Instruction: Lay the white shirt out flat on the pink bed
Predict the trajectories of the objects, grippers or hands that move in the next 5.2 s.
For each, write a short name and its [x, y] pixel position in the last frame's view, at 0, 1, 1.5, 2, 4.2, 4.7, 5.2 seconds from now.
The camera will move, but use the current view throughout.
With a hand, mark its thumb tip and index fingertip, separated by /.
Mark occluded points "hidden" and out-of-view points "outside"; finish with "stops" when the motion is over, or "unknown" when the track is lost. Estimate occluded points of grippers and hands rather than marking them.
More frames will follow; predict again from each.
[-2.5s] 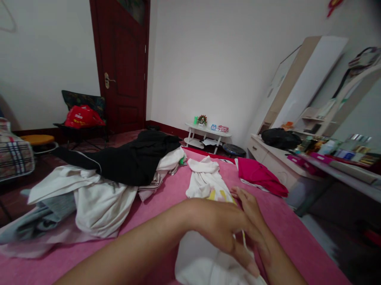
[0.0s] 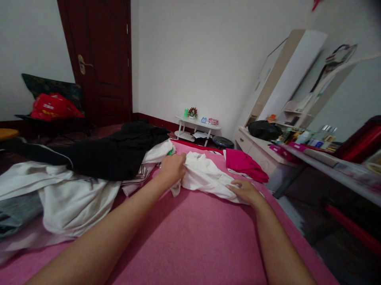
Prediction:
white shirt with yellow print: [207, 177] [202, 195] [204, 181] [205, 187] hidden [218, 189] [202, 196]
right hand: [227, 186]/[230, 183] [243, 202]/[229, 187] [235, 172]/[238, 165] [225, 179]/[229, 176] unknown

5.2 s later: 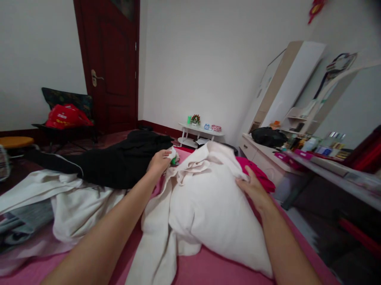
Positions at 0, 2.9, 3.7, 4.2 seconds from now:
white shirt with yellow print: [205, 206] [201, 244] [200, 222] [202, 220]
left hand: [174, 157]/[173, 151] outside [173, 165]/[175, 162] [174, 169]/[177, 169]
right hand: [234, 179]/[239, 168] [293, 270]/[295, 276] [252, 207]/[258, 209] unknown

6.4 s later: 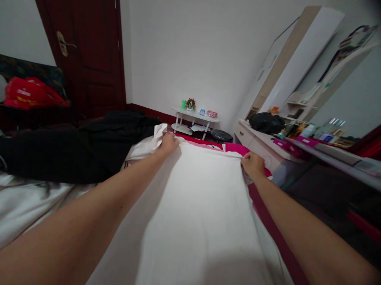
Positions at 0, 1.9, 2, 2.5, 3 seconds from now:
white shirt with yellow print: [196, 210] [203, 254] stops
left hand: [177, 142]/[175, 137] outside/[169, 272] [196, 230]/[205, 213] [202, 189]/[199, 175] [197, 184]/[194, 170]
right hand: [243, 160]/[242, 159] outside/[266, 245] [251, 261]/[235, 222] [244, 183]/[248, 176] [199, 171]/[194, 163]

